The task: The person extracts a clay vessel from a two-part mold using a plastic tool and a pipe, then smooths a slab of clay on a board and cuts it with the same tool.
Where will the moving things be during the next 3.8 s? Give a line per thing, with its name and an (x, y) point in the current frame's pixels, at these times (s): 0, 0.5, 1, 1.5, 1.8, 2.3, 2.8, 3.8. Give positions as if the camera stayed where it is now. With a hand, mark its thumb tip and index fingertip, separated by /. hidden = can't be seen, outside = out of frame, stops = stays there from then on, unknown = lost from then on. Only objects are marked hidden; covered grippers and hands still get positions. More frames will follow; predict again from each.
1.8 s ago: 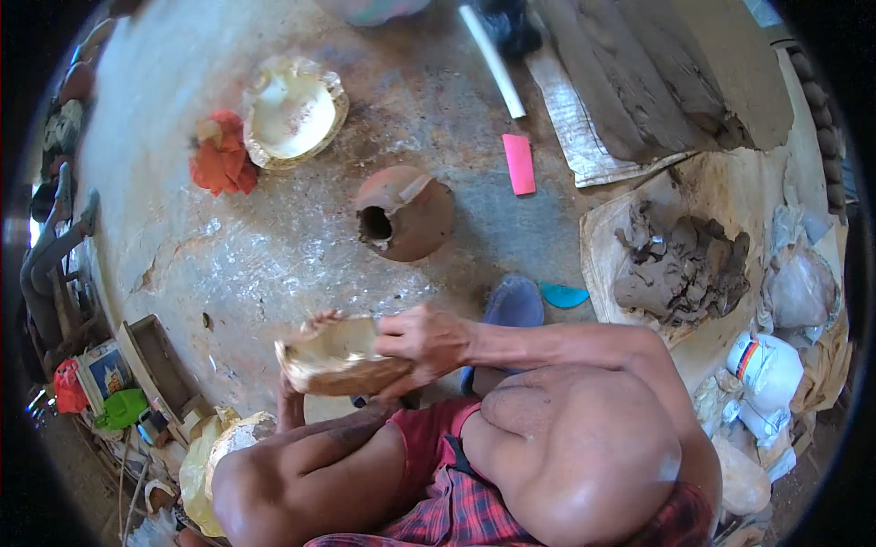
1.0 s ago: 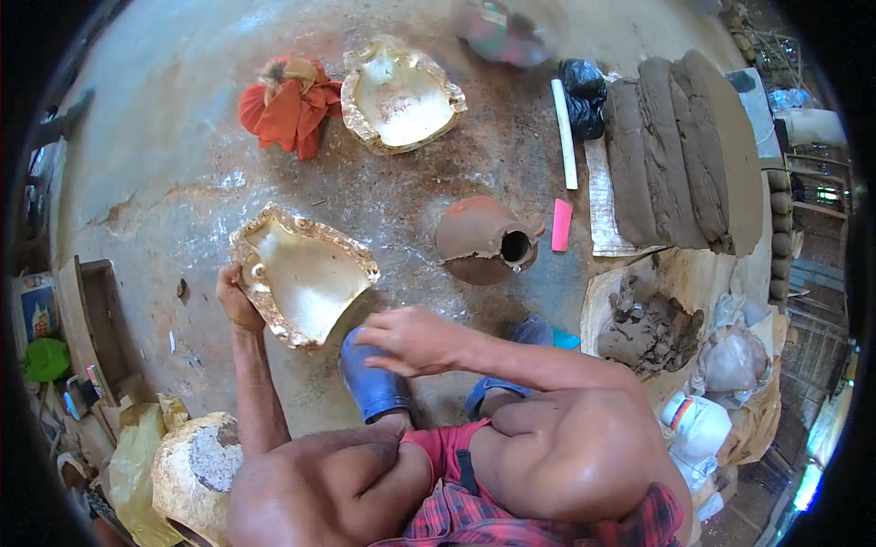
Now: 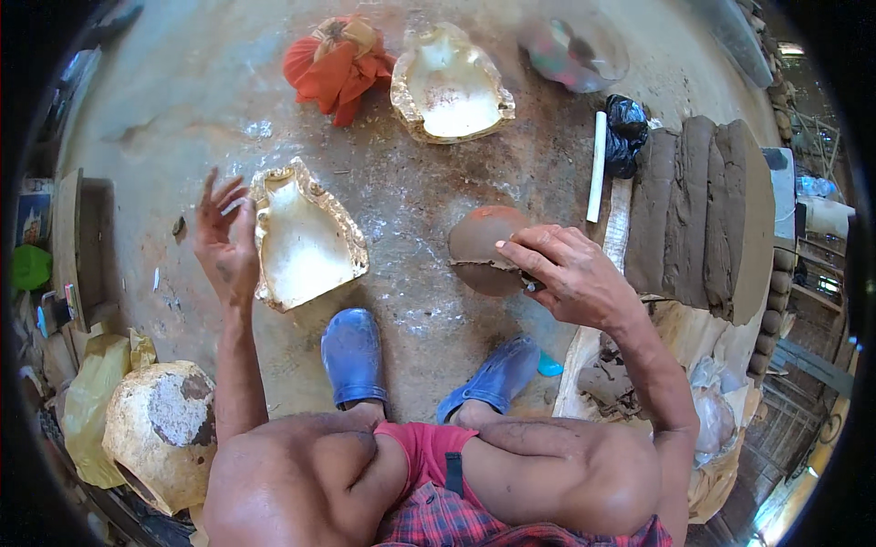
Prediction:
small clay jug: (490, 250) (499, 256) (470, 264) (525, 308) (774, 473) hidden hidden hidden
left hand: (249, 202)/(220, 168) (504, 197)/(482, 201) (507, 221)/(480, 221) (512, 253)/(478, 207) unknown
right hand: (535, 292)/(502, 247) (594, 290)/(567, 282) (528, 258)/(488, 262) (580, 306)/(609, 280) unknown

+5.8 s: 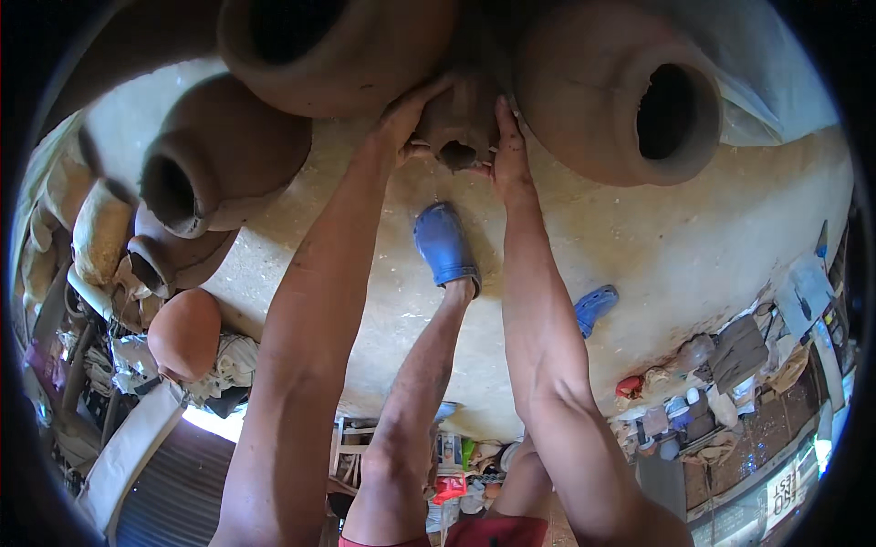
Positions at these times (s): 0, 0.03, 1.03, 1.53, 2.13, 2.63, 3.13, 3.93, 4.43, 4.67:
small clay jug: (458, 123) (459, 119) (468, 99) (468, 99) hidden hidden hidden hidden hidden hidden
left hand: (449, 72)/(443, 88) (450, 73)/(443, 88) (416, 163)/(411, 154) (500, 385)/(496, 358) (594, 453)/(590, 444) (625, 400)/(614, 389) (693, 429)/(693, 416) (675, 417)/(674, 409) (659, 433)/(654, 427) (644, 441)/(639, 436)
right hand: (503, 94)/(492, 100) (503, 94)/(491, 100) (508, 200)/(511, 187) (490, 447)/(488, 395) (590, 483)/(577, 473) (565, 470)/(554, 466) (553, 474)/(546, 469) (642, 455)/(639, 451) (672, 440)/(671, 437) (682, 431)/(681, 427)

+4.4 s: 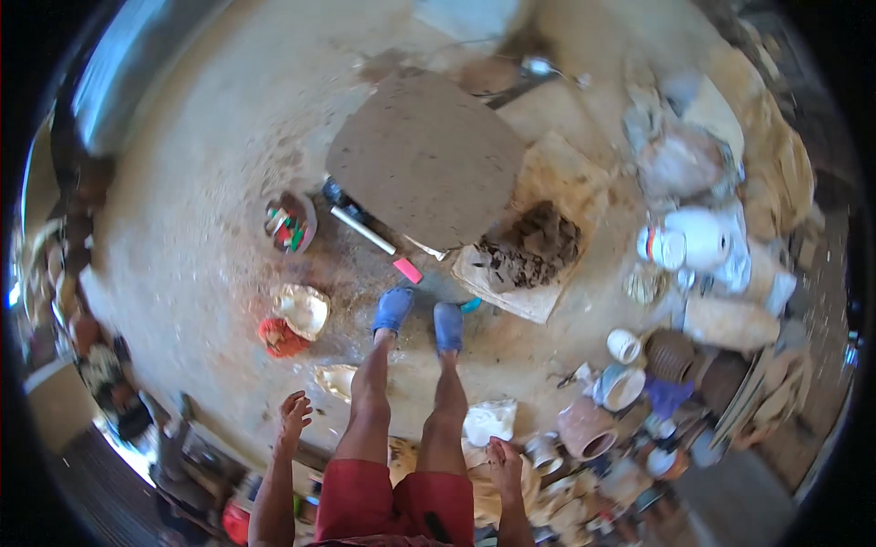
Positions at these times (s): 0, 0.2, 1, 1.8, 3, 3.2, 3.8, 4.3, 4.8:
cream plaster mold half: (302, 309) (302, 309) (302, 309) (302, 309) (302, 309) (302, 309) (302, 309) (302, 309) (284, 310)
red cloth powder pouch: (281, 336) (281, 336) (281, 336) (281, 342) (328, 378) (313, 378) (342, 377) (339, 368) (302, 311)
left hand: (304, 399)/(304, 392) (346, 440)/(346, 435) (375, 425)/(375, 424) (351, 374)/(345, 372) (327, 385)/(323, 374) (327, 381)/(323, 372) (329, 380)/(324, 373) (328, 378)/(324, 373) (322, 321)/(295, 323)
right hand: (488, 445)/(490, 438) (525, 416)/(529, 408) (411, 350)/(411, 337) (284, 342)/(273, 341) (323, 377)/(314, 373) (312, 380)/(303, 376) (344, 380)/(336, 376) (336, 366)/(324, 363) (295, 312)/(287, 307)

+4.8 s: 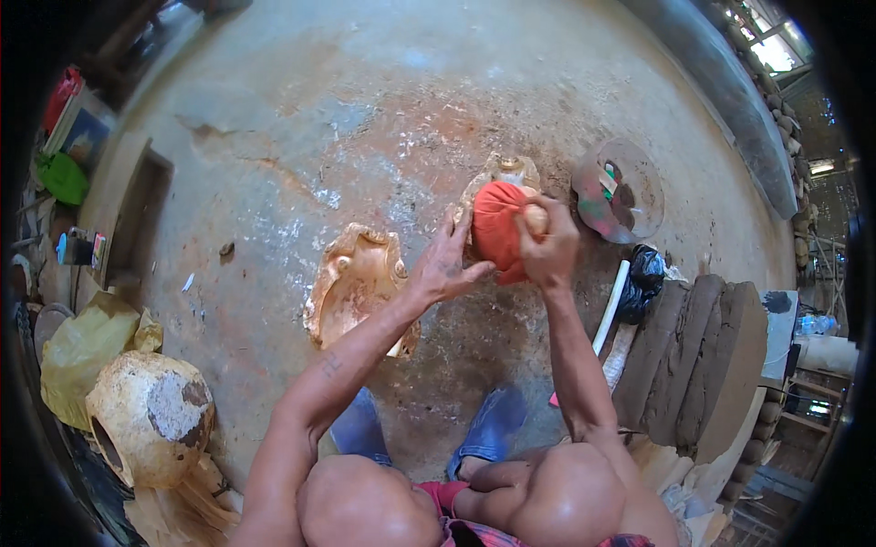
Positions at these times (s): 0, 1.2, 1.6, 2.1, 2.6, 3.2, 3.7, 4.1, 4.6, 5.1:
cream plaster mold half: (501, 191) (490, 216) (494, 274) (508, 285) stops
red cloth powder pouch: (505, 228) (518, 227) (505, 218) (384, 167) (387, 180) stops
pink plastic scraper: (554, 399) (554, 399) (554, 399) (554, 399) (554, 399) (521, 365) (640, 208) (635, 189) (763, 343) (750, 272)
left hand: (486, 269)/(462, 209) (473, 264)/(466, 222) (463, 302)/(463, 262) (455, 337)/(463, 310) (451, 328)/(456, 290) (544, 484)/(524, 443) (702, 466)/(685, 454) (701, 442)/(685, 431) (722, 326)/(696, 322) (731, 284)/(698, 294)
right hand: (513, 217)/(524, 200) (534, 230)/(544, 211) (524, 192)/(538, 170) (389, 196)/(402, 170) (561, 390)/(577, 370) (520, 385)/(517, 367) (634, 220)/(632, 221) (623, 199)/(620, 203) (763, 346)/(761, 346) (746, 293)/(741, 289)

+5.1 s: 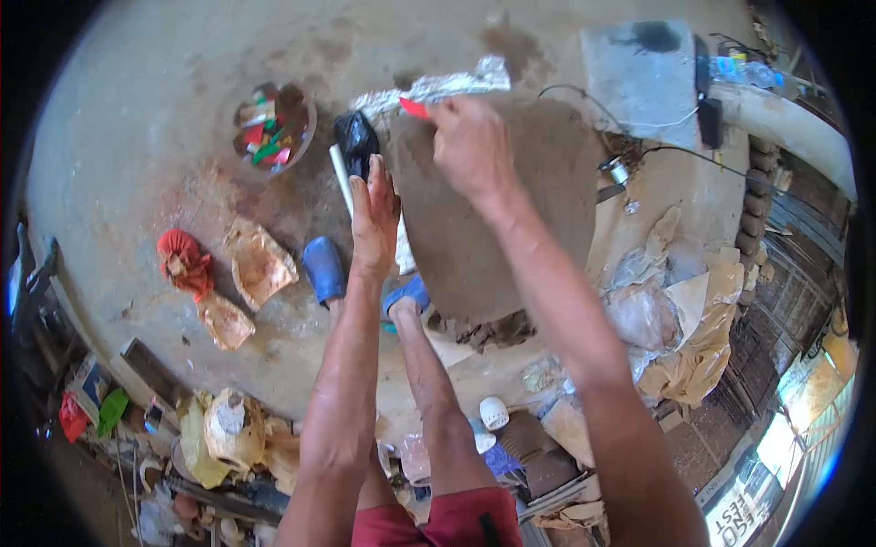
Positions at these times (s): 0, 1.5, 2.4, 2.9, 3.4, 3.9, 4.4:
pink plastic scraper: (415, 109) (511, 122) (557, 276) (566, 168) (573, 269) (532, 287) (530, 107)
left hand: (351, 183)/(382, 162) (431, 305)/(466, 299) (423, 306)/(458, 299) (422, 305)/(457, 296) (414, 304)/(457, 303) (405, 306)/(451, 304) (419, 303)/(461, 301)
right hand: (436, 132)/(431, 125) (538, 140)/(526, 127) (563, 278)/(556, 266) (587, 177)/(576, 163) (571, 285)/(570, 276) (516, 305)/(519, 306) (525, 117)/(530, 116)

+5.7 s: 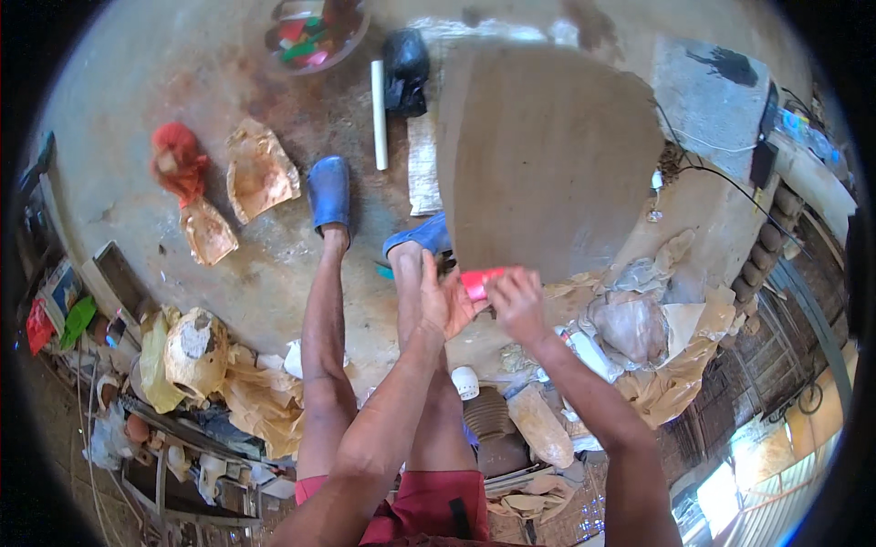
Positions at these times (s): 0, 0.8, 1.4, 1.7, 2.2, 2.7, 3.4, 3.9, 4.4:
pink plastic scraper: (482, 283) (564, 187) (465, 190) (630, 185) (616, 113) (563, 256) (590, 253) (409, 249) hidden
left hand: (419, 252)/(478, 251) (405, 269)/(427, 269) (393, 284)/(408, 276) (383, 289)/(398, 280) (388, 293)/(398, 283) (385, 297)/(392, 288) (371, 298)/(379, 286) (346, 281)/(354, 270) (262, 249)/(270, 233)
right hand: (493, 293)/(487, 275) (566, 186)/(569, 182) (506, 198)/(496, 192) (643, 202)/(641, 191) (636, 138)/(633, 124) (573, 268)/(568, 255) (588, 273)/(593, 258) (414, 268)/(417, 259) (605, 249)/(604, 250)

